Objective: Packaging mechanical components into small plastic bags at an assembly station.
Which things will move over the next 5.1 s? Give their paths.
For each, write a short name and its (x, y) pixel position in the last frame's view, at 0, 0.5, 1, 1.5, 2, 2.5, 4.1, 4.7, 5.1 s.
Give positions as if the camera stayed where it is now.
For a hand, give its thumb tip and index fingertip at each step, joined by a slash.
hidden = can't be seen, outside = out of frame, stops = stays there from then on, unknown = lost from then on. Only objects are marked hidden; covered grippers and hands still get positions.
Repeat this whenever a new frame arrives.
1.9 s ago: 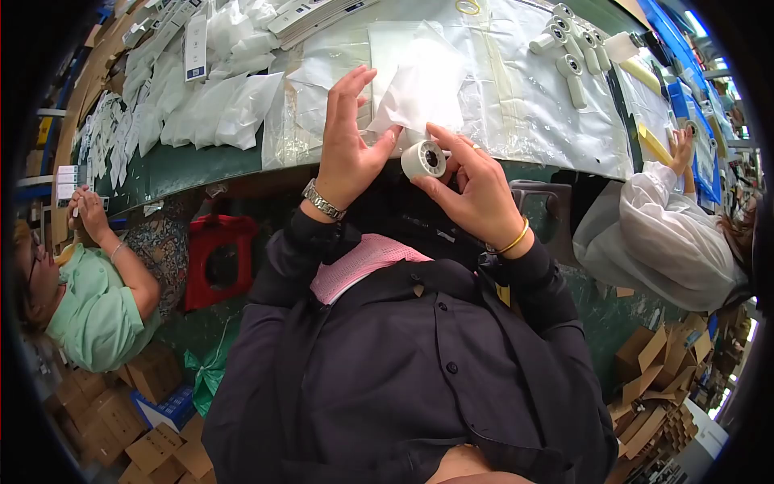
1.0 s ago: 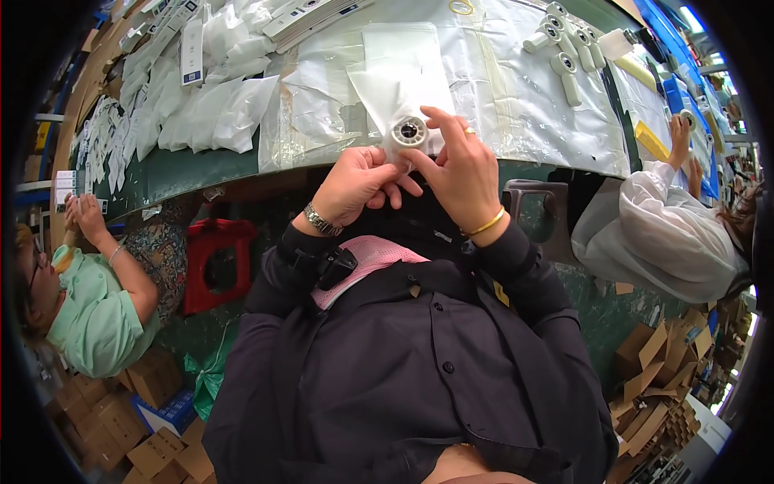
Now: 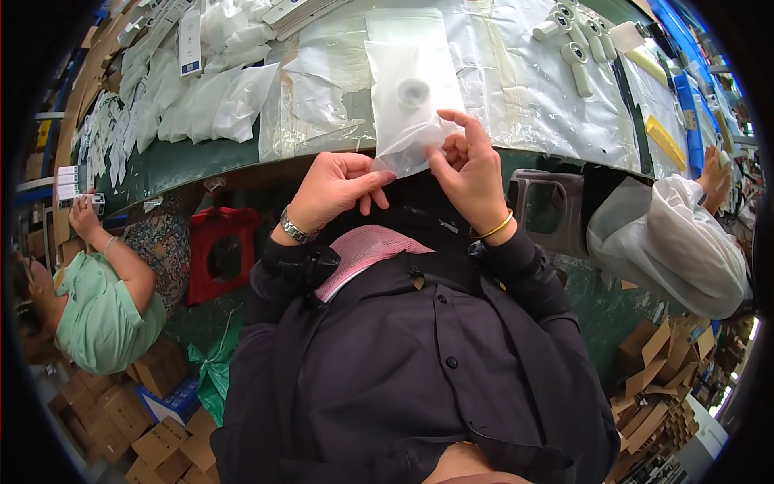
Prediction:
left hand: (382, 172)/(388, 175) (385, 145)/(388, 160) (373, 159)/(374, 168) (380, 149)/(381, 169) (381, 157)/(382, 173) (382, 164)/(382, 172) (372, 144)/(372, 163) (384, 153)/(384, 172) (357, 143)/(360, 157)
right hand: (438, 147)/(441, 116) (437, 155)/(441, 151) (453, 156)/(451, 164) (453, 168)/(466, 175) (395, 177)/(399, 168) (398, 179)/(401, 170) (386, 193)/(392, 182) (387, 177)/(395, 168) (473, 142)/(467, 138)

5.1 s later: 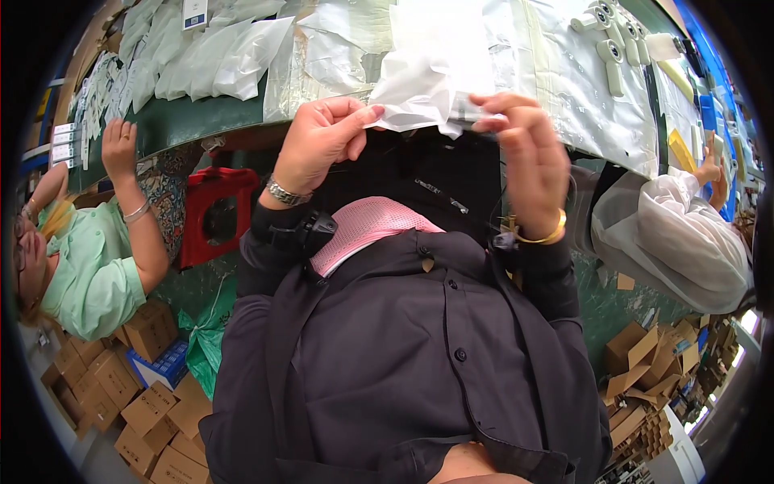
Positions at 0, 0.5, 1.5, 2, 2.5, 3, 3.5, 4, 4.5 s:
frosted plastic bag: (417, 76) (406, 96) (419, 63) (415, 60) (417, 61) (257, 17) (211, 36) (193, 34) hidden
left hand: (375, 109)/(377, 125) (326, 101)/(330, 93) (390, 61)/(378, 76) (385, 62)/(368, 77) (431, 82)/(401, 32) (275, 35)/(252, 30) (267, 59)/(246, 30) (242, 54)/(211, 39) (387, 69)/(377, 80)
right hand: (508, 126)/(500, 120) (489, 126)/(502, 107) (448, 65)/(478, 94) (443, 66)/(462, 85) (445, 66)/(453, 64) (441, 67)/(450, 67) (442, 67)/(449, 68) (444, 70)/(453, 73) (532, 54)/(544, 45)

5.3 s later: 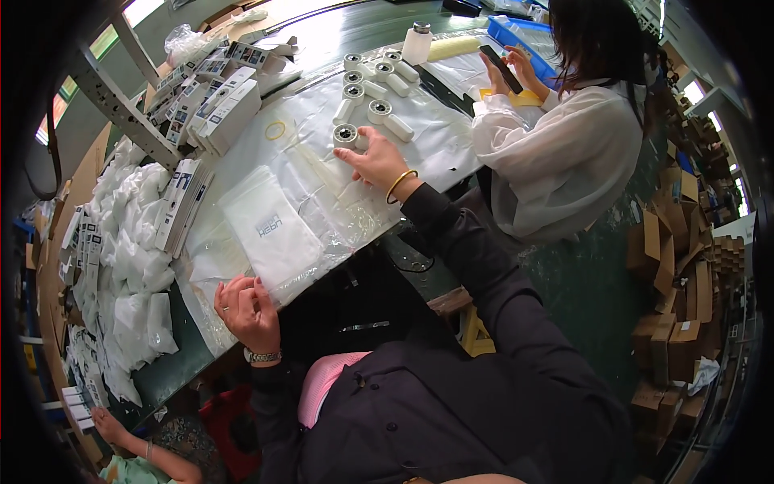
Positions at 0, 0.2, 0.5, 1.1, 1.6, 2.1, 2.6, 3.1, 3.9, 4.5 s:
white handheld mini fan: (350, 138) (343, 162) (340, 188) (322, 317) (328, 325) (329, 337) (305, 313) (300, 307) (301, 296) (296, 293)
frosted plastic bag: (272, 230) (272, 230) (272, 230) (272, 230) (272, 230) (276, 231) (278, 234) (280, 236) (273, 242) (285, 260)
left hand: (257, 282)/(257, 289) (257, 283)/(258, 293) (254, 284)/(253, 283) (269, 279)/(265, 274) (283, 274)/(280, 265) (281, 269)/(278, 265) unknown
right hand: (335, 150)/(359, 133) (324, 167)/(350, 149) (334, 198)/(345, 180) (356, 312)/(327, 267) (353, 329)/(311, 271) (364, 337)/(319, 292) (338, 317)/(307, 267) (330, 312)/(303, 253) (321, 303)/(300, 255) (318, 297)/(302, 257)

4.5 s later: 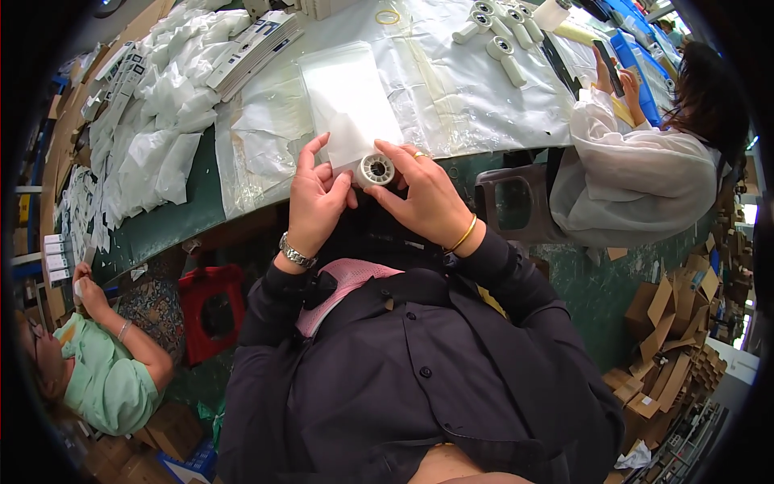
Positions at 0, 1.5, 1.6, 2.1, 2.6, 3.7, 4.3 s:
white handheld mini fan: (373, 166) (349, 107) (358, 103) (357, 104) (357, 104) (356, 106) (353, 120)
frosted plastic bag: (348, 139) (354, 120) (362, 117) (364, 125) (362, 118) (358, 115) (356, 141)
left hand: (349, 173)/(328, 135) (339, 172)/(350, 185) (341, 173)/(351, 186) (346, 155)/(345, 176) (337, 160)/(343, 182) (343, 161)/(347, 180) (311, 167)/(316, 186)
right hand: (375, 188)/(378, 139) (393, 158)/(394, 129) (403, 157)/(406, 128) (414, 170)/(409, 153) (358, 180)/(358, 168) (351, 183)/(356, 177) (459, 151)/(466, 141)

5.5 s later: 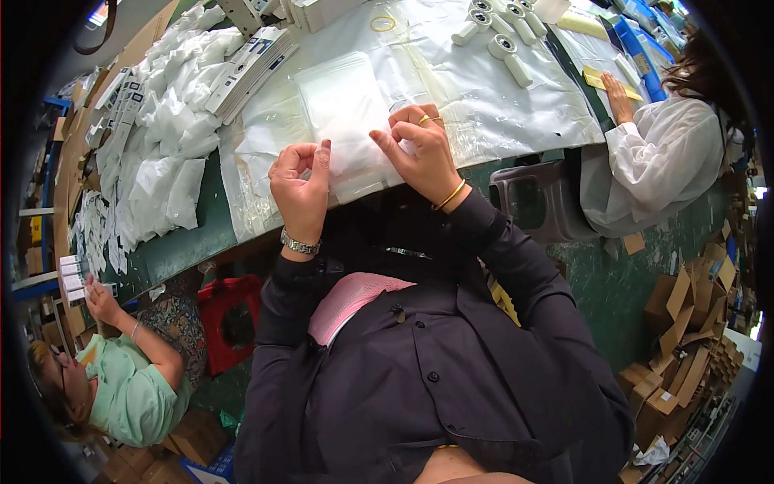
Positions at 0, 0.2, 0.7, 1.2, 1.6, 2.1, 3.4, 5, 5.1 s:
white handheld mini fan: (351, 141) (350, 142) (336, 149) hidden hidden hidden hidden hidden hidden
frosted plastic bag: (352, 148) (347, 134) (335, 133) (340, 122) (349, 125) (270, 127) (163, 147) hidden hidden
white handheld mini fan: (508, 56) (508, 56) (508, 56) (508, 56) (508, 56) (508, 56) (508, 56) (366, 181) (367, 186)
left hand: (328, 149)/(322, 154) (327, 140)/(321, 151) (310, 140)/(302, 159) (308, 132)/(295, 138) (352, 145)/(328, 118) (279, 142)/(253, 131) (173, 148)/(154, 147) (335, 153)/(367, 149) (338, 158)/(372, 153)
right hand: (374, 137)/(396, 146) (374, 127)/(395, 140) (364, 138)/(379, 146) (363, 137)/(377, 141) (379, 124)/(382, 115) (396, 118)/(399, 112) (411, 119)/(411, 115) (402, 149)/(387, 133) (398, 151)/(386, 132)

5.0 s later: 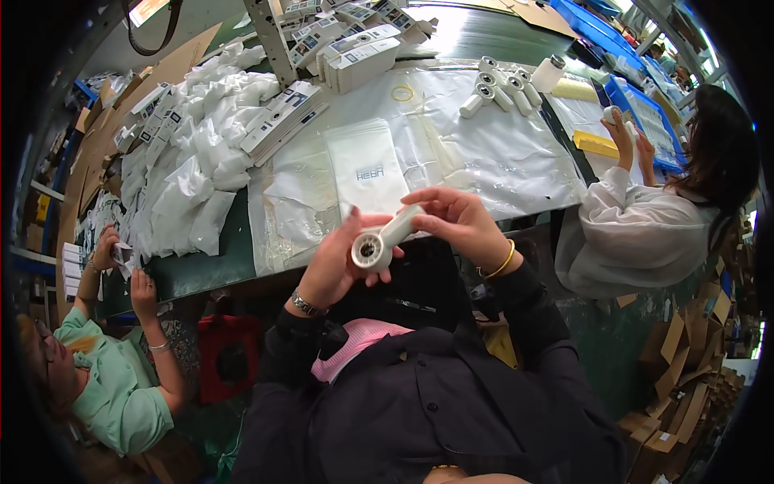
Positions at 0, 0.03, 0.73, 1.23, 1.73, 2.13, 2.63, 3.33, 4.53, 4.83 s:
white handheld mini fan: (381, 242) (382, 246) (402, 223) (396, 223) (392, 234) (396, 238) (398, 241) (386, 261) (381, 234) (375, 226)
frosted plastic bag: (368, 169) (368, 169) (368, 169) (367, 181) (369, 182) (369, 182) (369, 184) (370, 188) (358, 197) (357, 197)
left hand: (357, 215)/(383, 213) (360, 219)/(387, 217) (374, 230)/(379, 204) (366, 225)/(361, 211) (368, 219)/(361, 215) (368, 223)/(362, 219) (368, 224)/(362, 221) (366, 217)/(360, 214) (364, 252)/(370, 254) (360, 249)/(365, 258)
right hand: (415, 216)/(403, 201) (412, 218)/(402, 200) (400, 249)/(401, 211) (395, 252)/(398, 214) (396, 264)/(394, 228) (398, 269)/(397, 233) (402, 270)/(401, 235) (396, 288)/(385, 254) (384, 257)/(384, 220) (380, 247)/(380, 211)

